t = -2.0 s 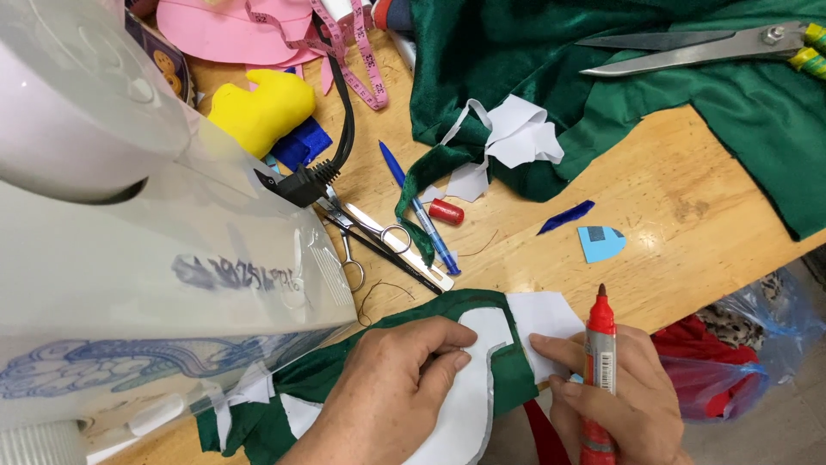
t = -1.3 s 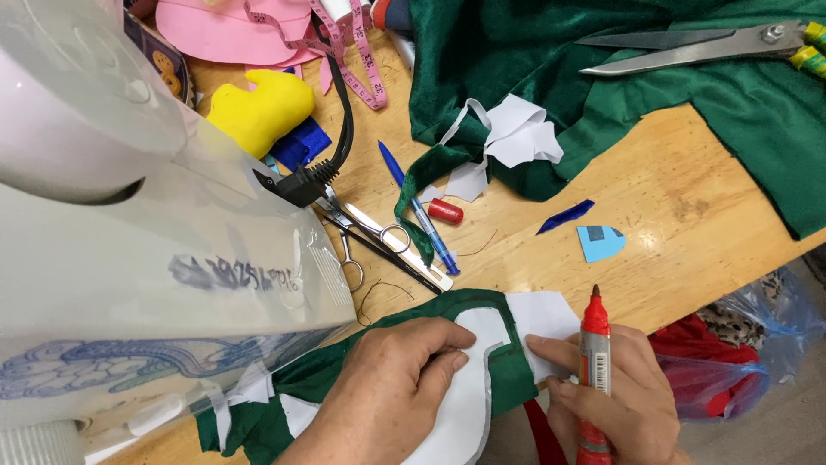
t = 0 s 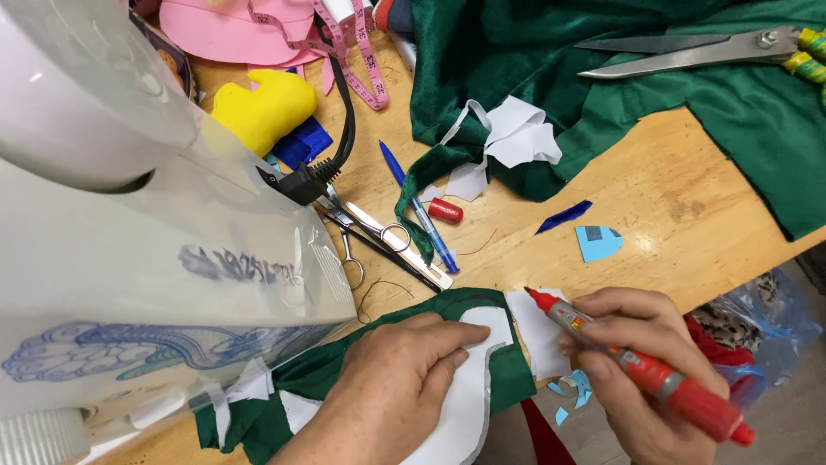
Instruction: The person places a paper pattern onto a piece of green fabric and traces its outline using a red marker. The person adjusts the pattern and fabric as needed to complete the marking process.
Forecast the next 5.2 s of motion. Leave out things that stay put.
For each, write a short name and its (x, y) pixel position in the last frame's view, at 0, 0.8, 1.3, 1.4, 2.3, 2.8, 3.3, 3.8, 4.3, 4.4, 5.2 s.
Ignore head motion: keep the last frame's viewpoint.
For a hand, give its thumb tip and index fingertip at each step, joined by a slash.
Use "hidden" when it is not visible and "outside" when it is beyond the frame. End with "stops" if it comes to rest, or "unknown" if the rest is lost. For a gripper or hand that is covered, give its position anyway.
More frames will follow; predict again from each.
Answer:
red marker: (639, 366) (618, 334) (641, 330) (628, 331) (632, 316) (664, 335) (674, 247) (650, 238) (603, 317) (590, 328) (569, 297)
large curved grey-white paper pattern: (458, 403) (450, 381) (397, 177) (395, 186) stops
small light-blue paper template: (598, 243) (598, 243) (598, 243) (598, 243) (598, 243) (598, 243) (598, 243) (600, 257) (550, 333) (544, 343) (529, 330)
left hand: (459, 350)/(488, 332) (428, 341)/(470, 305) (467, 257)/(468, 236) (482, 347)/(485, 328) (540, 400)/(519, 324) (481, 420)/(464, 346) (479, 438)/(481, 357) (481, 441)/(476, 391) (483, 442)/(478, 397) (486, 432)/(479, 395) (474, 408)/(480, 384)
right hand: (585, 355)/(585, 326) (544, 320)/(567, 309) (564, 318)/(594, 307) (558, 322)/(587, 310) (567, 311)/(597, 301) (602, 323)/(626, 298) (606, 272)/(633, 234) (601, 281)/(621, 232) (569, 335)/(570, 310) (562, 340)/(551, 320) (538, 322)/(542, 288)

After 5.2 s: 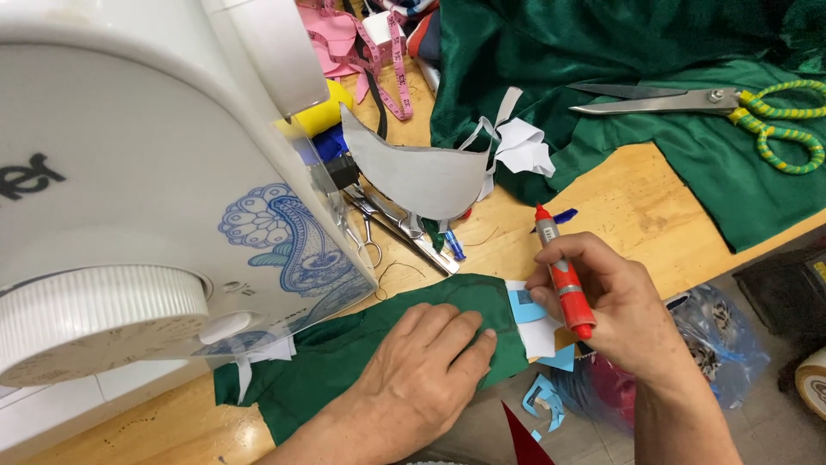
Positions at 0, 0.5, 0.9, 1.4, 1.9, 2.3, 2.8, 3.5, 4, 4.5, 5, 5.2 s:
red marker: (563, 273) (561, 274) (559, 274) (558, 274) (557, 273) (554, 275) (612, 276) (583, 290) (576, 284) (583, 287) stops
left hand: (484, 354)/(489, 334) (481, 355)/(487, 336) (495, 363)/(492, 326) (507, 378)/(505, 323) (510, 397)/(491, 337) (522, 395)/(519, 319) (525, 387)/(521, 319) (520, 375)/(525, 319) (521, 370)/(516, 300) (522, 369)/(524, 304) stops
right hand: (536, 295)/(540, 265) (529, 297)/(536, 267) (531, 297)/(536, 268) (531, 296)/(535, 269) (530, 295)/(531, 268) (530, 297)/(530, 271) (573, 298)/(586, 269) (549, 307)/(558, 284) (543, 302)/(553, 278) (551, 310)/(560, 280) (541, 318)/(552, 288) (542, 317)/(552, 285)

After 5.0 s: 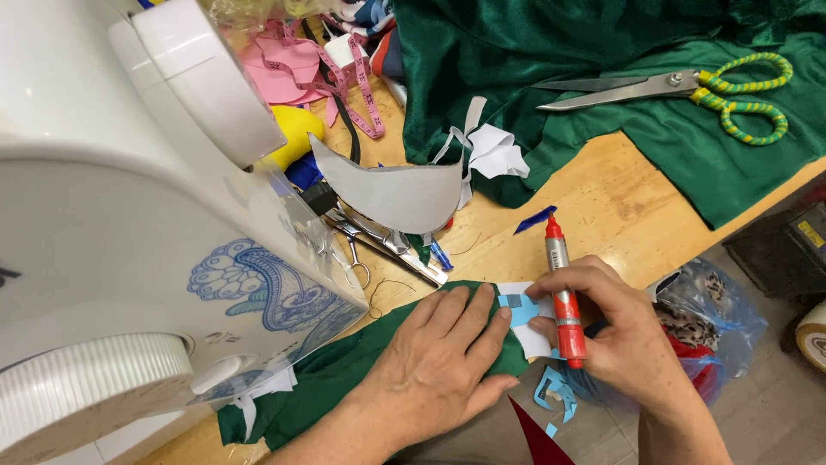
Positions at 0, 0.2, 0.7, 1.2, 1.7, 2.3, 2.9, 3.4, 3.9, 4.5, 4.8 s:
red marker: (564, 291) (564, 289) (562, 321) (542, 346) (541, 350) (546, 352) (562, 342) (635, 327) (664, 309) (602, 272) (595, 273)
small light-blue paper template: (519, 309) (518, 309) (517, 312) (514, 321) (510, 324) (508, 325) (509, 320) (522, 310) stops
left hand: (518, 381)/(508, 312) (517, 381)/(508, 312) (517, 381)/(505, 315) (473, 384)/(467, 356) (413, 440)/(404, 407) (484, 414)/(476, 367) (506, 374)/(504, 335) (516, 323)/(497, 318) (547, 389)/(525, 326) (555, 387)/(521, 319) (554, 383)/(522, 317)
right hand: (529, 324)/(536, 293) (530, 323)/(536, 291) (531, 339)/(536, 320) (514, 358)/(523, 349) (514, 358)/(522, 352) (518, 365)/(529, 351) (535, 356)/(547, 337) (596, 342)/(630, 322) (642, 320)/(631, 280) (553, 285)/(576, 266) (546, 288)/(569, 268)

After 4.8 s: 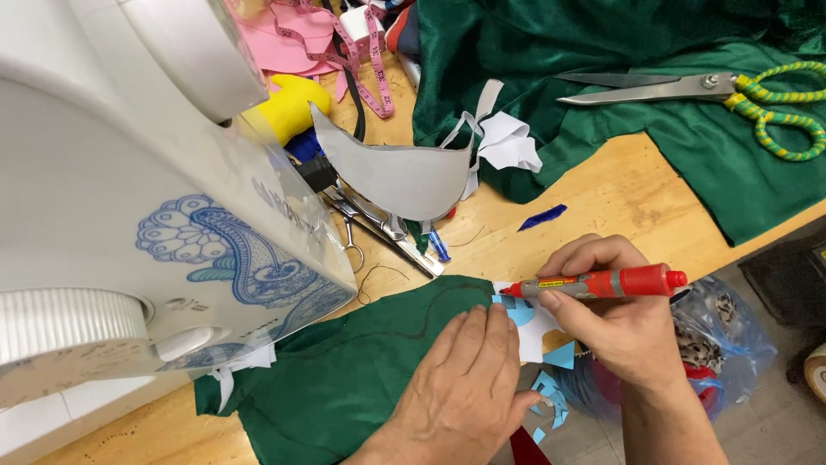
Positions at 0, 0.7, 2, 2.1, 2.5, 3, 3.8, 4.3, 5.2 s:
red marker: (596, 284) (591, 288) (602, 289) (603, 289) (612, 293) (624, 300) (627, 357) (608, 354) (607, 353)
left hand: (539, 395)/(514, 323) (542, 401)/(513, 323) (544, 393)/(518, 319) (544, 394)/(518, 318) (547, 395)/(518, 318) (548, 391)/(516, 319) (466, 324)/(517, 324) (485, 334)/(517, 325) (510, 353)/(517, 324)
right hand: (542, 295)/(569, 276) (538, 297)/(566, 279) (548, 297)/(574, 282) (549, 297)/(574, 283) (559, 299)/(584, 287) (569, 303)/(597, 295) (566, 351)/(596, 341) (547, 352)/(575, 339) (548, 351)/(572, 340)

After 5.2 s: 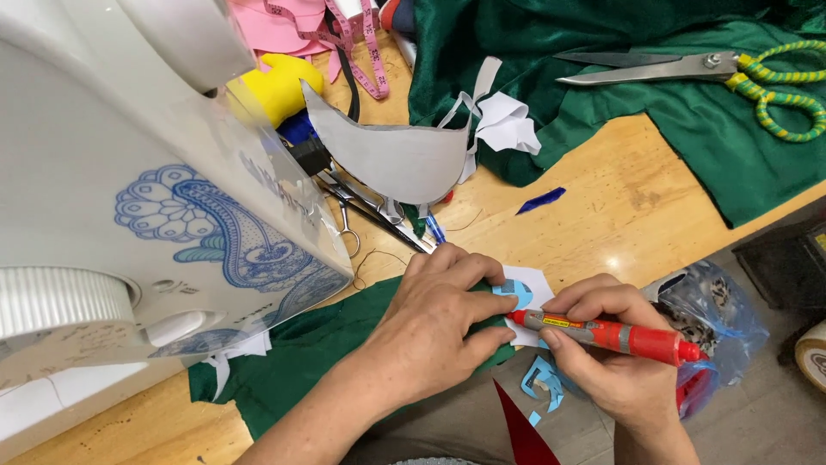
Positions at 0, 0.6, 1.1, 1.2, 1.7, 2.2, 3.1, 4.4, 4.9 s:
red marker: (607, 335) (625, 329) (640, 318) (629, 317) (640, 295) (639, 300) (606, 350) (597, 347) (595, 348)
small light-blue paper template: (515, 293) (516, 294) (516, 293) (516, 293) (516, 292) (516, 293) hidden (431, 218) (429, 219)
left hand: (509, 336)/(516, 307) (515, 340)/(514, 310) (516, 343)/(515, 312) (515, 343)/(515, 310) (513, 343)/(514, 308) (514, 342)/(514, 310) (461, 276)/(483, 259) (434, 231)/(434, 235) (422, 234)/(432, 236)
right hand: (548, 333)/(572, 321) (567, 326)/(597, 315) (580, 317)/(611, 307) (574, 318)/(605, 308) (582, 295)/(614, 288) (587, 300)/(615, 289) (571, 349)/(579, 320) (560, 345)/(568, 312) (553, 349)/(567, 315)

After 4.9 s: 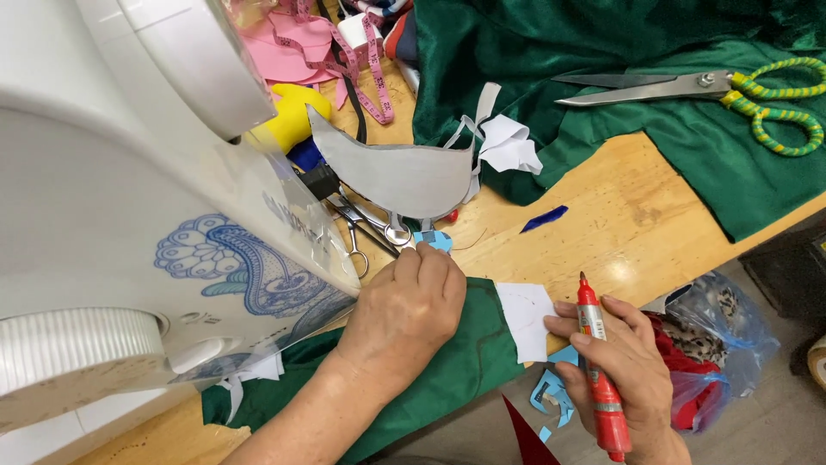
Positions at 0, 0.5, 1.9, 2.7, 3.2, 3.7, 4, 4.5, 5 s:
red marker: (600, 367) (602, 370) (609, 369) (605, 305) (591, 307) (592, 305) (588, 303) (604, 303) (616, 298)
left hand: (427, 256)/(437, 258) (486, 398)/(491, 354) (546, 405)/(522, 332) (547, 409)/(522, 333) (553, 405)/(522, 329) (554, 417)/(521, 335) (552, 414)/(524, 333) (553, 416)/(520, 343) (552, 411)/(520, 334)
right hand: (559, 368)/(571, 334) (560, 371)/(576, 338) (574, 370)/(581, 333) (548, 306)/(570, 291) (539, 308)/(558, 294) (540, 306)/(559, 293) (537, 307)/(556, 293) (547, 304)/(571, 292) (560, 296)/(586, 285)

